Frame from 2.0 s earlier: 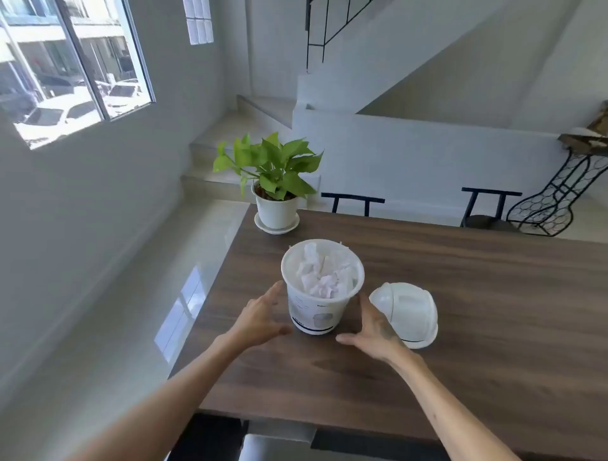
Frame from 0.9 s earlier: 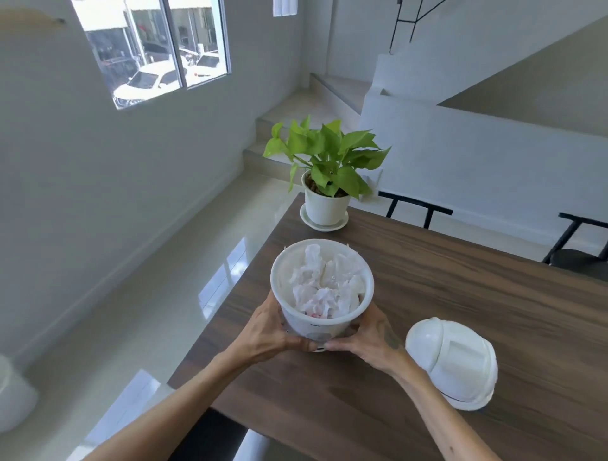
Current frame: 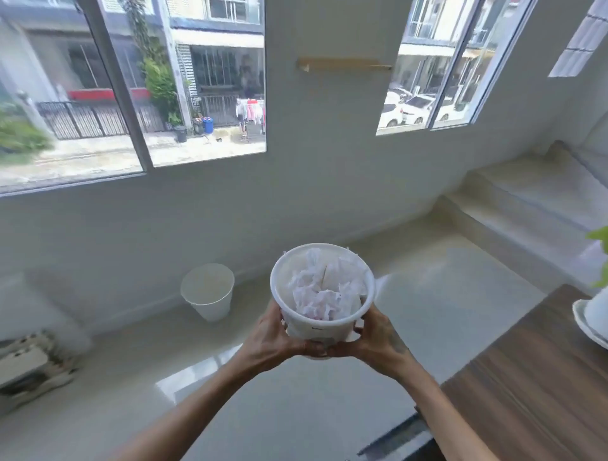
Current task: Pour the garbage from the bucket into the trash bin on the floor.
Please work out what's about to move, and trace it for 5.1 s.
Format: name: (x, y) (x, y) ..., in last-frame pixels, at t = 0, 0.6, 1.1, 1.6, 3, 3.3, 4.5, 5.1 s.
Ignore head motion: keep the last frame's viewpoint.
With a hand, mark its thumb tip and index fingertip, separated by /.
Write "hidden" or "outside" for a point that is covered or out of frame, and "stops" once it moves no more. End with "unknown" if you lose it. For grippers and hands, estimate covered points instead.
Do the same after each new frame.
small white plastic bucket: (322, 298) (199, 244) (187, 209) (172, 211) (200, 277) (200, 279) (204, 275) (202, 273)
crumpled white paper garbage: (325, 287) (200, 237) (187, 205) (171, 208) hidden hidden hidden hidden
left hand: (321, 349)/(303, 287) (202, 282)/(184, 242) (194, 235)/(173, 213) (173, 229)/(158, 212) (199, 267)/(196, 282) (199, 263)/(196, 287) (205, 273)/(203, 279) (199, 288)/(197, 278)
right hand: (324, 354)/(338, 291) (207, 288)/(219, 241) (199, 239)/(202, 215) (180, 239)/(184, 224) (202, 269)/(209, 284) (208, 272)/(207, 285) (206, 275)/(211, 283) (209, 287)/(208, 273)

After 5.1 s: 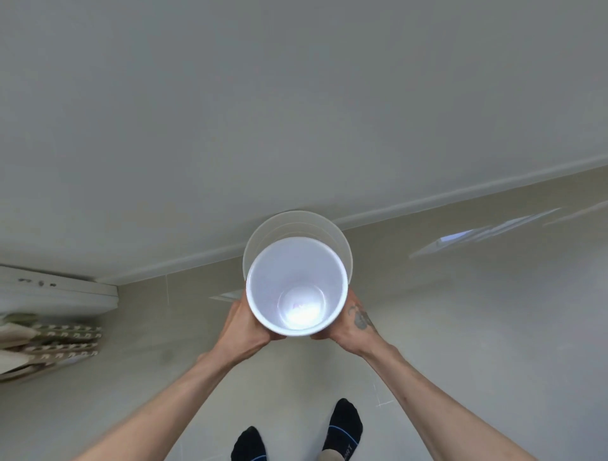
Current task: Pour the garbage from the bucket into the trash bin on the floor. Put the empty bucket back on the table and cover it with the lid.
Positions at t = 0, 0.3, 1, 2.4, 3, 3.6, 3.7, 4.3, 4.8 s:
left hand: (288, 333)/(281, 289) (290, 334)/(279, 293) outside/(360, 340) unknown

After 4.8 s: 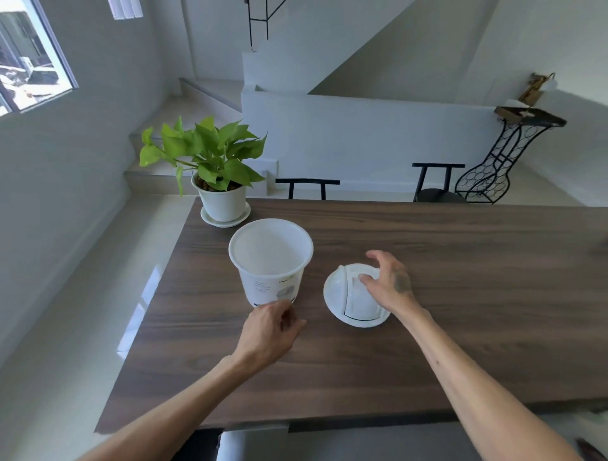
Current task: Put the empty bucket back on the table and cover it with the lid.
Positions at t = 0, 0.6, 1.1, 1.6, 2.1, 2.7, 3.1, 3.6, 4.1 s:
small white plastic bucket: (272, 264) (272, 264) (272, 264) (272, 264) (272, 264) (272, 264) (272, 264) (272, 264) (268, 330)
white domed swing lid: (357, 295) (353, 314) (378, 268) (274, 214) (275, 241) (278, 247) (278, 245) (276, 258) (274, 264)
left hand: (301, 323)/(291, 328) (339, 335)/(325, 281) (377, 296)/(356, 243) (237, 170)/(257, 185) (237, 199)/(256, 221) (238, 215)/(257, 211) (236, 216)/(256, 211) (235, 230)/(245, 224) (222, 273)/(238, 274)
right hand: (360, 276)/(369, 255) (372, 334)/(378, 289) (393, 290)/(396, 253) (289, 194)/(295, 189) (306, 215)/(294, 225) (315, 229)/(297, 217) (315, 229)/(299, 219) (317, 244)/(303, 235) (318, 268)/(293, 272)

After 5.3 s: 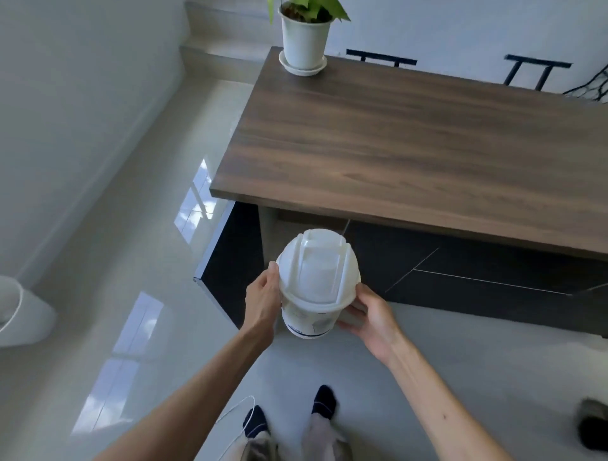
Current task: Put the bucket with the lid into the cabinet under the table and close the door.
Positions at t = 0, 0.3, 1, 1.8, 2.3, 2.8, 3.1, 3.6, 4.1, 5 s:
small white plastic bucket: (312, 314) (306, 314) (297, 291) (299, 276) (300, 252) (301, 243) stops
white domed swing lid: (318, 269) (312, 278) (299, 269) (299, 260) (300, 237) (302, 231) stops
dark cabinet door: (231, 261) (231, 261) (231, 261) (231, 261) (231, 261) (231, 261) (231, 261) (231, 261) (231, 261) (254, 264)
left hand: (277, 263)/(287, 292) (283, 286)/(291, 287) (277, 273)/(281, 272) (283, 267)/(284, 258) (286, 239)/(285, 235) (289, 230)/(287, 230) (294, 253)/(289, 249) (295, 264)/(291, 261) (298, 252)/(293, 255) (254, 282)/(242, 243)
right hand: (353, 289)/(341, 285) (340, 293)/(333, 290) (316, 278)/(311, 275) (314, 267)/(312, 265) (314, 243)/(310, 244) (313, 241)/(309, 242) (303, 259)/(309, 252) (313, 267)/(317, 257) (335, 272)/(337, 263) (392, 237)/(403, 214)

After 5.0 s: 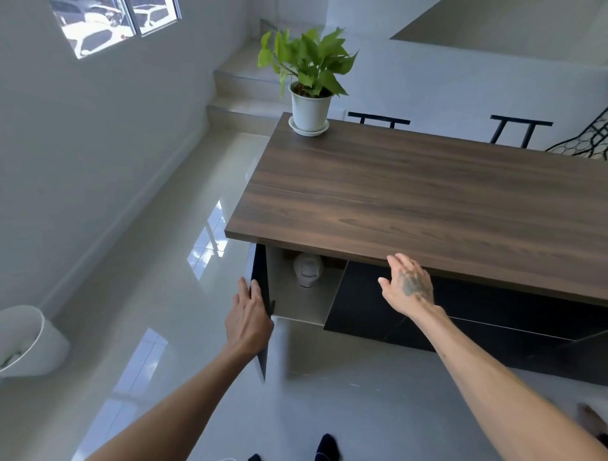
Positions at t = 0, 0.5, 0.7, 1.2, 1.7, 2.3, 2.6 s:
dark cabinet door: (259, 299) (291, 288) (295, 281) (304, 276) (310, 268) (303, 272) (303, 272)
left hand: (258, 315)/(249, 280) (294, 292)/(290, 279) (305, 291)/(308, 293) (341, 272)/(331, 271) (334, 254)/(341, 249) (353, 269)/(342, 272) (368, 237)/(361, 247)
right hand: (381, 277)/(391, 256) (387, 262)/(393, 250) (389, 257)/(393, 247) (394, 248)/(395, 234) stops

